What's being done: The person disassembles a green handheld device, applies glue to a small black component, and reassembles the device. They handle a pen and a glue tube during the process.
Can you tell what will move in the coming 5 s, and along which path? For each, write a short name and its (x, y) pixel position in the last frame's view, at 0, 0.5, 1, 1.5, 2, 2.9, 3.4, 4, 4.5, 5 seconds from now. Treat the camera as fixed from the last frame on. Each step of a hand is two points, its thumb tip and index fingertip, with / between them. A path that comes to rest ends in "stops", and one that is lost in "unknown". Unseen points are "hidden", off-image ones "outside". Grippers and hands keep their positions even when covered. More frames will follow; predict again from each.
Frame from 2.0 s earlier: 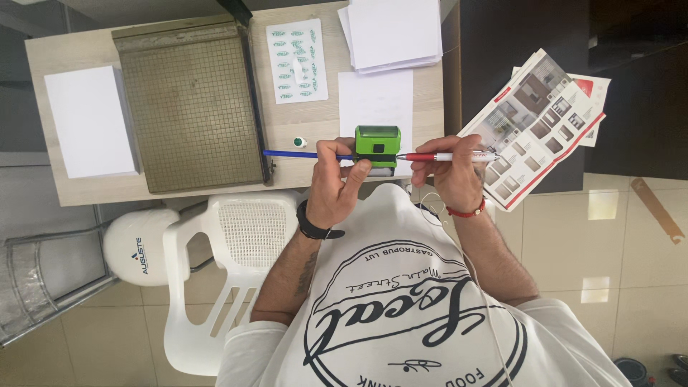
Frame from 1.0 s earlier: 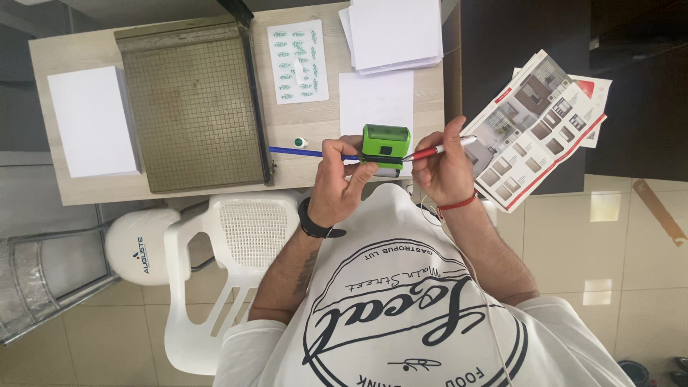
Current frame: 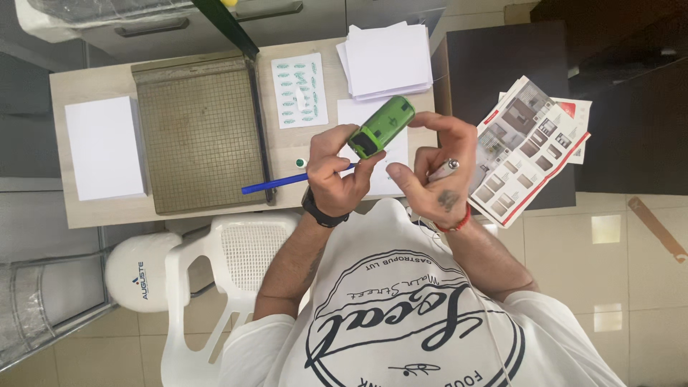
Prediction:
green self-inking stamp: (382, 126) (388, 110) (391, 108) (393, 106) (386, 103) (373, 143) (371, 131) (333, 140) (352, 141) (371, 136)
small black ink pad: hidden hidden hidden hidden hidden (386, 154) (437, 134) (429, 113) (422, 135) (425, 149)
blue pen: (297, 178) (297, 176) (304, 179) (309, 174) (298, 142) (331, 120) (326, 117) (299, 137) (324, 125) (347, 121)
red and white pen: (439, 174) (435, 145) (440, 143) (440, 135) (433, 131) (417, 161) (449, 158) (449, 140) (434, 166) (431, 184)
left hand: (382, 151)/(349, 164) (385, 138)/(358, 157) (388, 138)/(360, 160) (390, 134)/(362, 155) (386, 131)/(344, 136) (371, 170)/(350, 134) (377, 150)/(353, 126) (338, 151)/(326, 135) (354, 155)/(348, 132) (372, 151)/(368, 129)
right hand: (388, 167)/(435, 121) (387, 141)/(428, 98) (392, 140)/(433, 98) (399, 136)/(434, 100) (395, 128)/(429, 89) (386, 172)/(408, 136) (458, 140)/(432, 116) (450, 114)/(422, 104) (440, 141)/(420, 135) (440, 157)/(424, 151)

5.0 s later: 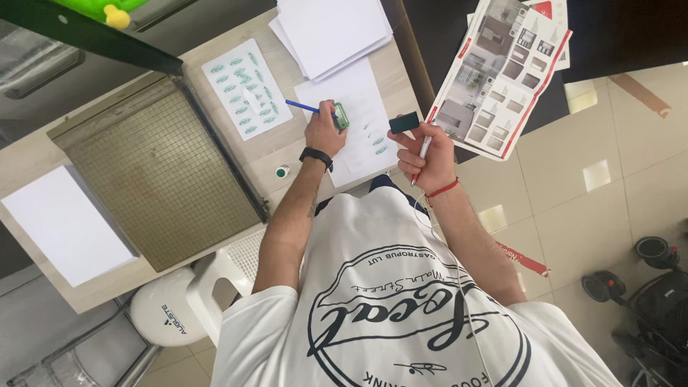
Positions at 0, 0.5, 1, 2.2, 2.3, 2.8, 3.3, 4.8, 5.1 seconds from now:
small black ink pad: (404, 123) (390, 112) (374, 105) (375, 104) (374, 104) (387, 99) (380, 127) (353, 170) (345, 175)
blue pen: (308, 108) (298, 124) (357, 131) (377, 122) (379, 123) (381, 137) (313, 137) (306, 130) (306, 130)
red and white pen: (421, 157) (412, 139) (388, 129) (384, 144) (383, 144) (388, 144) (317, 141) stops
left hand: (345, 130)/(334, 110) (348, 128)/(327, 134) (396, 147)/(375, 157) (395, 163)/(382, 173) (394, 158)/(382, 171) (380, 160)/(375, 144) (319, 147)/(316, 153) (362, 183)/(356, 152) (355, 187)/(346, 159)
right hand: (423, 126)/(404, 125) (406, 113)/(389, 113) (388, 101)/(369, 101) (392, 100)/(365, 92) (392, 100)/(366, 92) (403, 97)/(383, 87) (393, 117)/(379, 127) (351, 155)/(350, 162) (358, 143)/(352, 163)

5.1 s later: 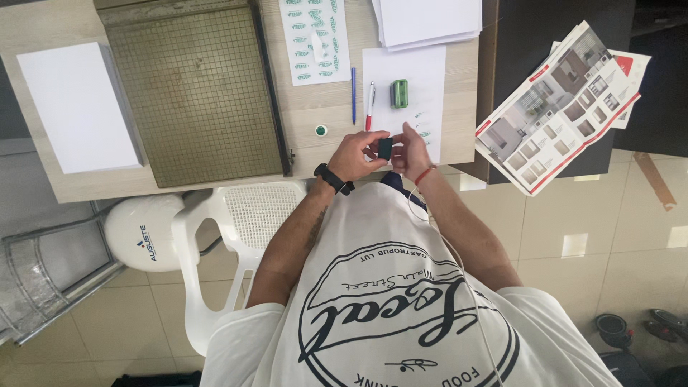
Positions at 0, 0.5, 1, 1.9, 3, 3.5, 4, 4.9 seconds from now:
small black ink pad: (385, 148) (361, 150) (378, 133) (408, 122) (408, 122) (408, 122) (401, 125) (442, 120)
small white ink bottle: (321, 131) (321, 131) (403, 137) (421, 143) (418, 142) (419, 131) (431, 135) (460, 120)
green bottle cap: (320, 130) (320, 130) (407, 132) (415, 138) (407, 138) (383, 132) hidden hidden
left hand: (390, 164)/(391, 132) (371, 163)/(364, 132) (384, 146)/(381, 119) (416, 141)/(419, 132) (405, 134)/(400, 140) (385, 134)/(379, 130) (390, 141)/(391, 115) (427, 142)/(432, 109)
right hand: (404, 122)/(389, 141) (323, 129)/(324, 109) (396, 141)/(405, 132) (425, 135)/(412, 135) (412, 148)/(413, 133) (415, 134)/(415, 123) (424, 141)/(425, 125) (445, 124)/(450, 107)

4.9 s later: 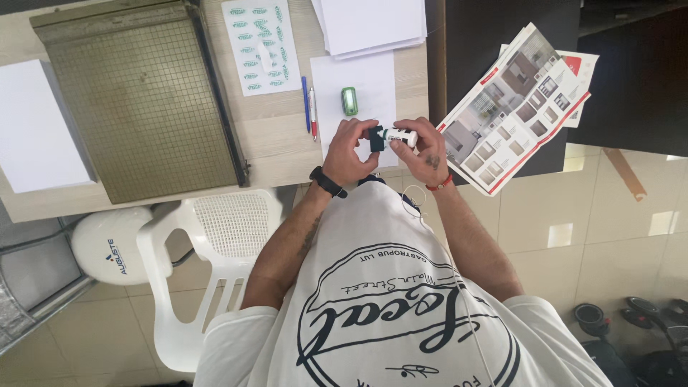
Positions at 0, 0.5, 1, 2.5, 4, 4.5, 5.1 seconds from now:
right hand: (389, 138)/(394, 122) (386, 133)/(388, 125) (383, 128)/(387, 116) (387, 119)/(394, 117) (388, 131)/(395, 115) stops

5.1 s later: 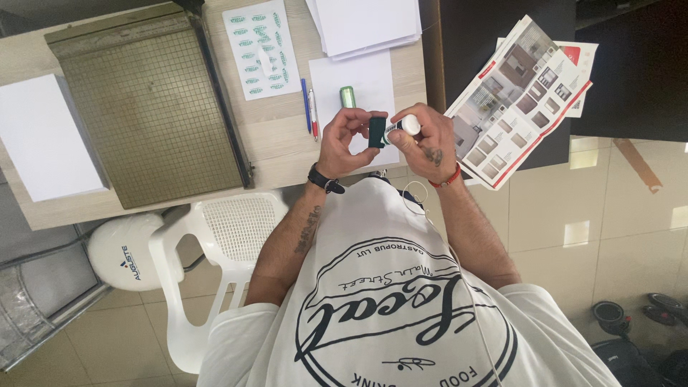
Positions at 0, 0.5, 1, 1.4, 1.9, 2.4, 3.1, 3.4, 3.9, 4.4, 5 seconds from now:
small white ink bottle: (403, 127) (402, 131) (403, 126) (404, 122) (407, 121) (410, 119) (412, 118) (411, 123) (412, 123) stops
right hand: (390, 128)/(395, 120) (390, 135)/(394, 124) (389, 127)/(395, 120) (390, 123)/(395, 116) (392, 122)/(399, 113) (393, 121)/(401, 111) (407, 117)/(405, 109) (402, 128)/(407, 106) (408, 132)/(411, 104) (397, 130)/(406, 112) (398, 126)/(407, 112)

